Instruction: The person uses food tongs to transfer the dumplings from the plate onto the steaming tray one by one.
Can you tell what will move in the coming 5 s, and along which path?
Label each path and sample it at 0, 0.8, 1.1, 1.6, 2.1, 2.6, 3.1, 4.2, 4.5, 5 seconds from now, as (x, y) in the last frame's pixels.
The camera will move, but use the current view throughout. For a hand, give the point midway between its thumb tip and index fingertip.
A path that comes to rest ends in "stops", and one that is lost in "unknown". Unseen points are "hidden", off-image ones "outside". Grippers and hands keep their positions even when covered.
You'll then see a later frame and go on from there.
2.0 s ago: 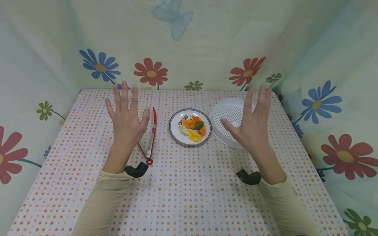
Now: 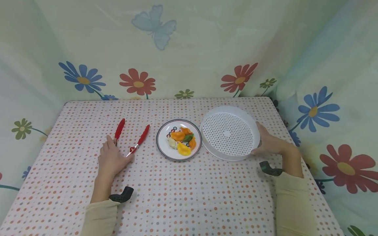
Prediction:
red-tipped metal tongs: (126, 144) (122, 138) (122, 131) (120, 133) (122, 140) (126, 146) (128, 145) (130, 142) (130, 142) (127, 142)
white dumpling: (171, 143) (171, 143) (171, 143) (171, 143) (171, 143) (171, 143) (156, 144) stops
left hand: (129, 145) (126, 140) (128, 132) (127, 134) (131, 141) (135, 147) (137, 146) stops

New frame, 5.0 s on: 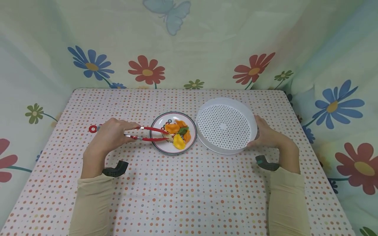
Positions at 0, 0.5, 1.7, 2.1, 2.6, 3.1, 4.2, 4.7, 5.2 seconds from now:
red-tipped metal tongs: (135, 132) (141, 133) (143, 132) (167, 119) (210, 110) (216, 112) (211, 111) (154, 129) (143, 134)
white dumpling: (166, 136) (168, 137) (169, 135) (193, 127) (230, 116) (234, 113) stops
left hand: (145, 135) (151, 135) (154, 134) (179, 122) (220, 113) (228, 114) (220, 114) (165, 130) (150, 136)

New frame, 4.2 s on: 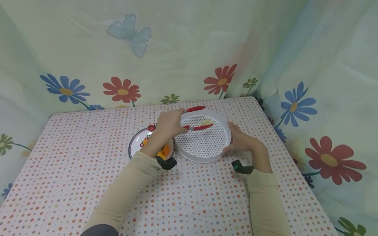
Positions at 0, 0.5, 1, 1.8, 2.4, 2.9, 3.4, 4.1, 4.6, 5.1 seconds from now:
red-tipped metal tongs: (184, 121) (130, 144) (119, 150) (119, 142) (121, 141) (118, 143) (116, 148) (112, 145) (158, 130) (193, 132)
orange dumpling: (150, 142) (150, 142) (150, 142) (151, 140) (147, 143) (146, 144) (145, 144) (142, 140) (186, 121) (212, 130)
left hand: (193, 123) (141, 143) (127, 151) (129, 144) (130, 143) (127, 146) (124, 150) (120, 148) (168, 132) (201, 136)

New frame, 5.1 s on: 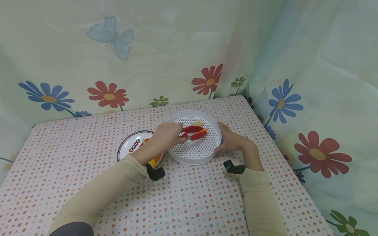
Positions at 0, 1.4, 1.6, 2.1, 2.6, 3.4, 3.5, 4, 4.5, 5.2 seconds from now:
red-tipped metal tongs: (182, 134) (178, 127) (151, 127) (117, 178) (124, 179) (123, 168) (121, 168) (115, 169) (112, 167) (111, 170)
yellow dumpling: (152, 163) (152, 163) (152, 163) (152, 163) (152, 163) (147, 158) (145, 159) (136, 157) (134, 145) (132, 152)
left hand: (191, 137) (186, 128) (161, 129) (125, 178) (134, 179) (134, 168) (133, 169) (125, 170) (121, 168) (119, 171)

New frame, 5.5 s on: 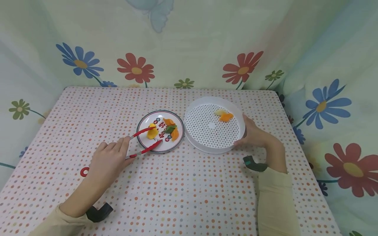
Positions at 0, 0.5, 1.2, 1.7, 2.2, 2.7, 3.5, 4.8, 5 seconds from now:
red-tipped metal tongs: (131, 147) (127, 145) (125, 143) (125, 144) (126, 140) (178, 128) (209, 125) (180, 130) (146, 135)
yellow dumpling: (152, 132) (150, 132) (150, 132) (151, 133) (153, 126) (206, 122) (232, 125) stops
left hand: (139, 149) (135, 147) (134, 147) (134, 146) (135, 143) (186, 132) (219, 128) (186, 133) (157, 139)

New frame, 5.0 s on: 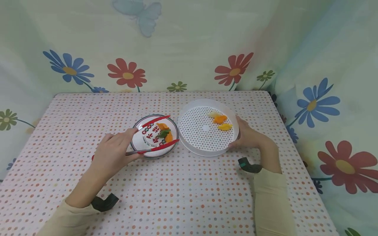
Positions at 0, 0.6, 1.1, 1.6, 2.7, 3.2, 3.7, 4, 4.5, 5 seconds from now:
red-tipped metal tongs: (138, 141) (131, 151) (133, 148) (136, 146) (127, 150) (184, 135) (203, 133) (203, 133) (203, 134) (187, 134)
green dumpling: (164, 134) (164, 134) (163, 134) (164, 133) (155, 133) (214, 131) (228, 134) stops
left hand: (150, 144) (140, 153) (143, 149) (147, 147) (139, 151) (195, 139) (214, 137) (214, 136) (214, 137) (195, 137)

